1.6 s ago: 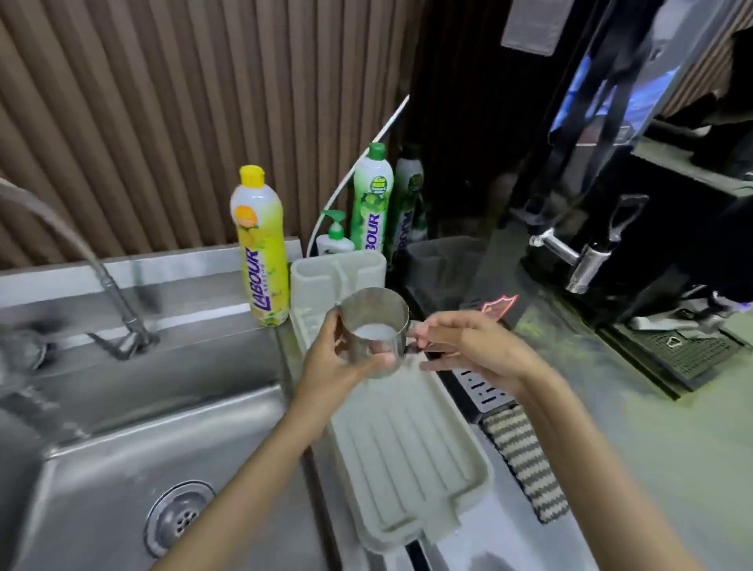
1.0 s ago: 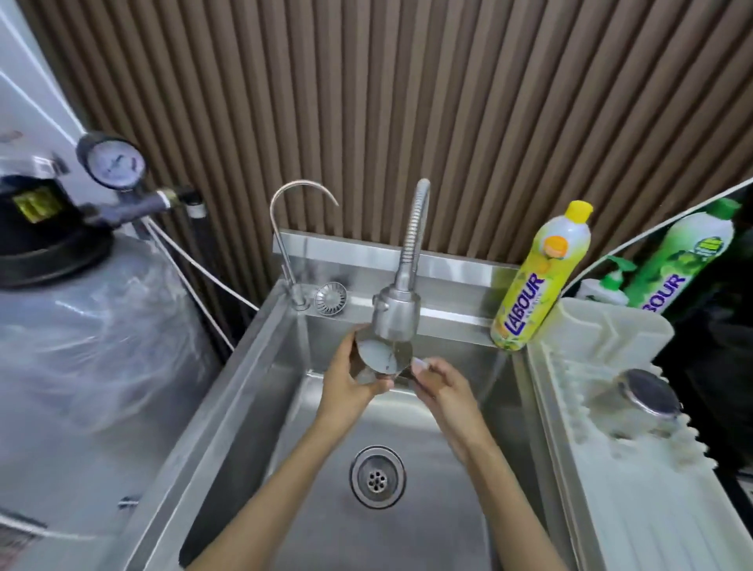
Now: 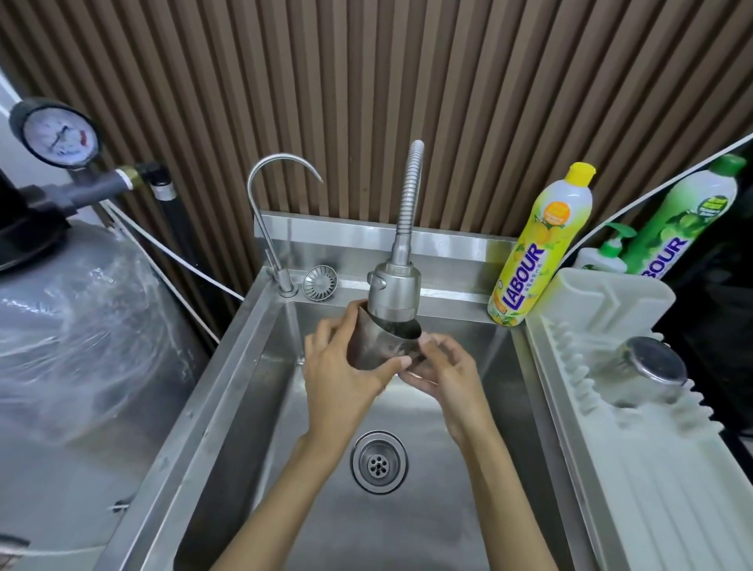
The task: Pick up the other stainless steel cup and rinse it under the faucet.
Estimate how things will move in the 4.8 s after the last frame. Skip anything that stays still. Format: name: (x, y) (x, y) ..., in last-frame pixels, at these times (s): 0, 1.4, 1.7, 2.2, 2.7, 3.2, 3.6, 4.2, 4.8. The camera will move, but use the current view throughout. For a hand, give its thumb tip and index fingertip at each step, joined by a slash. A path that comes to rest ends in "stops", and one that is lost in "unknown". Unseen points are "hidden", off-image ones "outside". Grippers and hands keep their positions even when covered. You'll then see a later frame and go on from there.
stainless steel cup with handle: (381, 345) (391, 337) (386, 363) (387, 334) (402, 343) (381, 360) (392, 333) (402, 360) (378, 342)
left hand: (415, 360)/(360, 298) (411, 357)/(374, 293) (415, 359)/(375, 325) (407, 355)/(369, 289) (419, 360)/(393, 325) (421, 364)/(364, 319) (418, 357)/(382, 301) (420, 358)/(393, 339) (411, 353)/(355, 294)
right hand: (418, 336)/(413, 343) (419, 336)/(423, 346) (422, 332)/(424, 348) (414, 335)/(417, 346) (429, 325)/(438, 332) (417, 338)/(417, 352) (425, 332)/(439, 341) (424, 328)/(437, 341) (409, 339)/(407, 355)

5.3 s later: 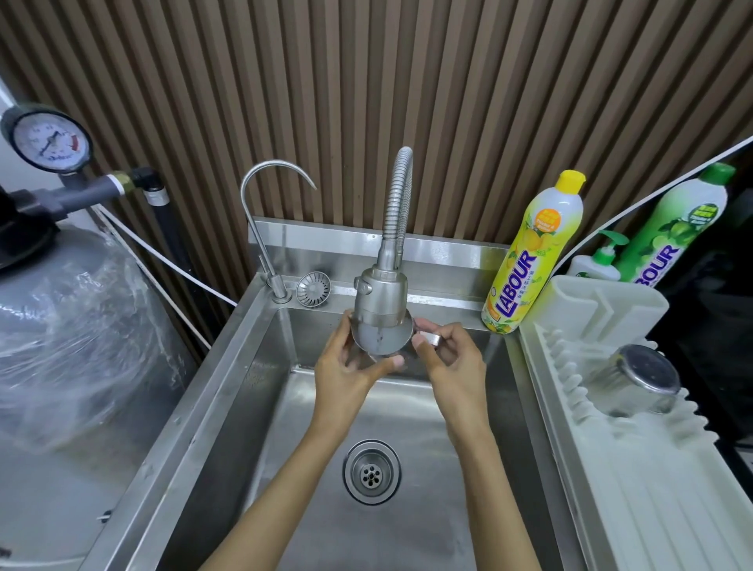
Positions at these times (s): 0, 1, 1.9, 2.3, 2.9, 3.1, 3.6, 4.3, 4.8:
stainless steel cup with handle: (382, 339) (376, 335) (371, 337) (377, 368) (364, 338) (370, 362) (380, 334) (399, 342) (362, 347)
left hand: (407, 363)/(376, 314) (403, 357)/(366, 289) (394, 357)/(357, 289) (396, 352)/(370, 334) (399, 352)/(350, 287) (403, 355)/(364, 325) (407, 354)/(370, 288) (408, 369)/(390, 325) (402, 344)/(349, 297)
right hand: (415, 336)/(426, 344) (406, 333)/(413, 345) (398, 339)/(403, 347) (407, 328)/(417, 345) (399, 336)/(399, 349) (404, 333)/(409, 350) (408, 335)/(416, 343) (425, 327)/(438, 341) (402, 326)/(405, 344)

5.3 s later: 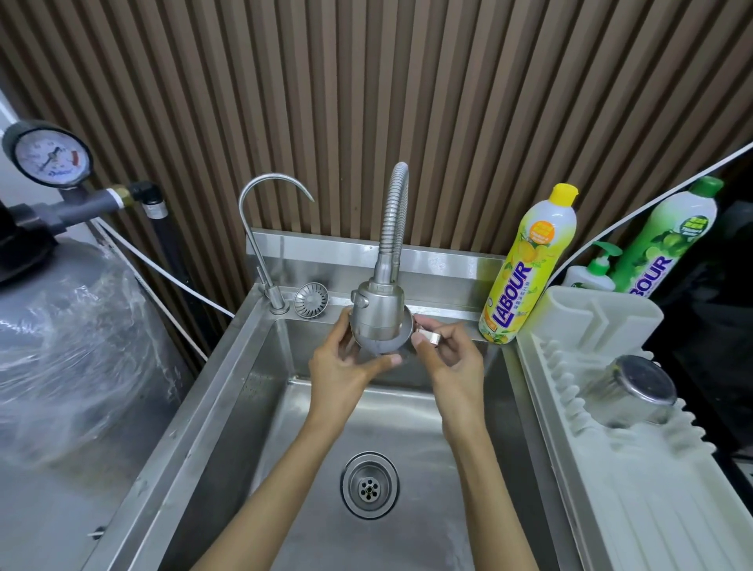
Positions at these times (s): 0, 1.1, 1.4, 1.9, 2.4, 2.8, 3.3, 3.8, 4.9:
stainless steel cup with handle: (382, 341) (397, 336) (390, 341) (400, 336) (366, 359) (382, 375) (369, 359) (377, 345) (366, 352)
left hand: (398, 368)/(365, 319) (406, 376)/(384, 361) (385, 394)/(379, 377) (397, 396)/(389, 361) (389, 382)/(348, 320) (407, 381)/(374, 344) (399, 376)/(346, 312) (403, 367)/(376, 313) (394, 373)/(352, 305)
right hand: (415, 336)/(423, 345) (395, 341)/(395, 335) (388, 356)/(378, 351) (400, 350)/(395, 352) (395, 365)/(415, 381) (412, 347)/(423, 362) (401, 361)/(398, 375) (410, 338)/(419, 346) (396, 358)/(403, 369)

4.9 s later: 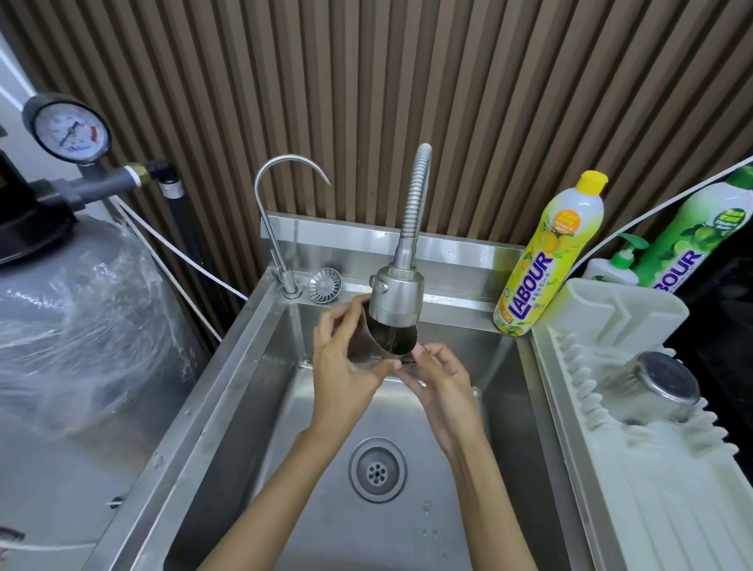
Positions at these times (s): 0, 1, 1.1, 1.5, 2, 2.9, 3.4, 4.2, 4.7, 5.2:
stainless steel cup with handle: (382, 339) (389, 364) (405, 365) (390, 332) (414, 359) (406, 350) (379, 351) (379, 355) (385, 331) (401, 364)
left hand: (410, 361)/(369, 291) (422, 357)/(389, 329) (418, 358)/(400, 338) (411, 358)/(377, 288) (423, 360)/(406, 340) (428, 361)/(398, 337) (420, 354)/(371, 306) (415, 355)/(365, 306) (409, 354)/(373, 297) (422, 356)/(394, 337)
right hand: (412, 346)/(418, 357) (423, 334)/(430, 350) (429, 328)/(446, 347) (416, 339)/(428, 349) (432, 329)/(453, 346) (427, 333)/(446, 347) (417, 339)/(417, 354) (417, 338)/(418, 351) (416, 333)/(432, 342) (430, 328)/(443, 344)

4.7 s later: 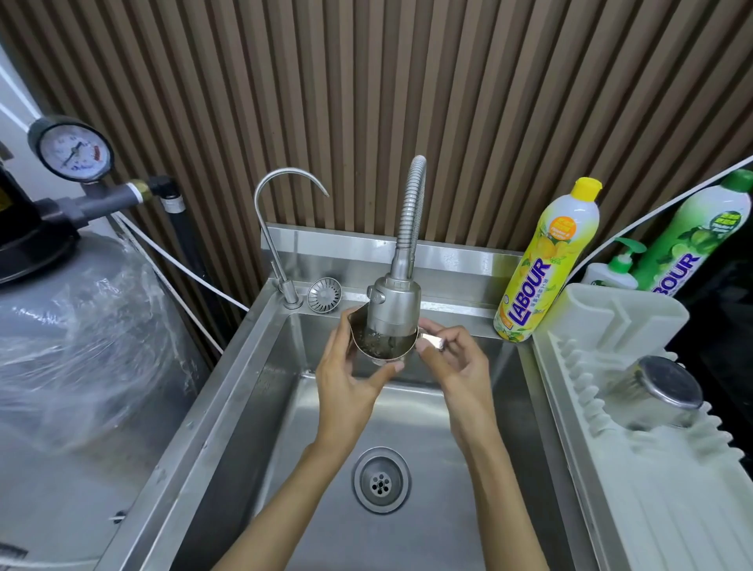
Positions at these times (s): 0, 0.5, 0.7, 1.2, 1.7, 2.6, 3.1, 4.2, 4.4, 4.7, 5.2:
stainless steel cup with handle: (384, 340) (401, 373) (404, 350) (379, 365) (392, 341) (392, 340) (399, 366) (401, 335) (388, 342) (396, 374) (387, 337)
left hand: (408, 363)/(371, 307) (421, 365)/(393, 346) (424, 370)/(397, 333) (414, 362)/(367, 321) (418, 363)/(380, 297) (424, 357)/(382, 298) (420, 362)/(390, 334) (424, 360)/(383, 314) (420, 356)/(380, 298) (418, 361)/(391, 340) (419, 358)/(373, 293)
right hand: (415, 341)/(431, 351) (428, 336)/(442, 353) (430, 338)/(446, 348) (415, 347)/(415, 361) (420, 346)/(433, 354) (424, 340)/(436, 348) (426, 337)/(441, 352) (434, 338)/(446, 344) (420, 338)/(429, 349) (422, 336)/(435, 353) (419, 338)/(428, 348)

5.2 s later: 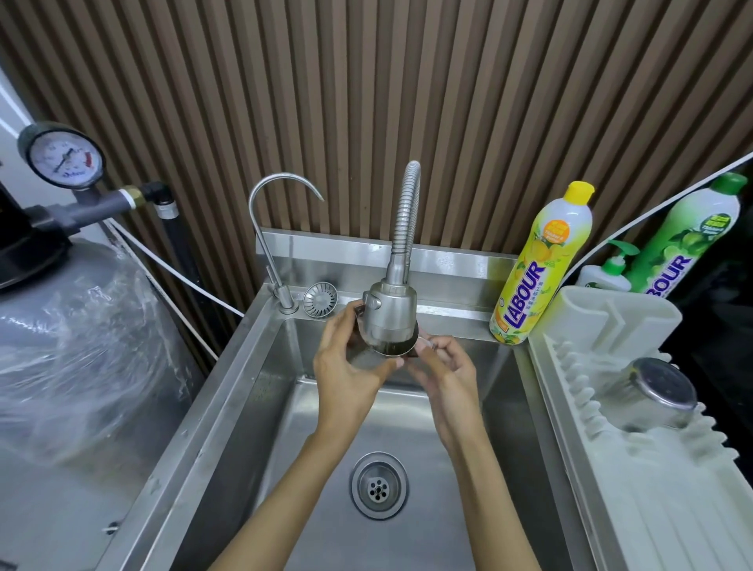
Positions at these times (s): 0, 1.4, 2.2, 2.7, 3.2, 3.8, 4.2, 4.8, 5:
stainless steel cup with handle: (384, 343) (404, 358) (379, 352) (397, 348) (395, 359) (395, 379) (386, 353) (390, 349) (382, 348)
left hand: (416, 362)/(369, 299) (420, 370)/(395, 335) (373, 394)/(380, 356) (370, 403)/(383, 390) (406, 396)/(394, 356) (415, 386)/(390, 352) (402, 374)/(367, 315) (418, 370)/(380, 325) (404, 365)/(358, 309)
right hand: (415, 343)/(424, 353) (431, 339)/(447, 351) (387, 342)/(390, 336) (391, 370)/(379, 360) (424, 360)/(441, 365) (424, 350)/(432, 365) (414, 350)/(419, 358) (425, 341)/(432, 343) (410, 346)/(421, 356)

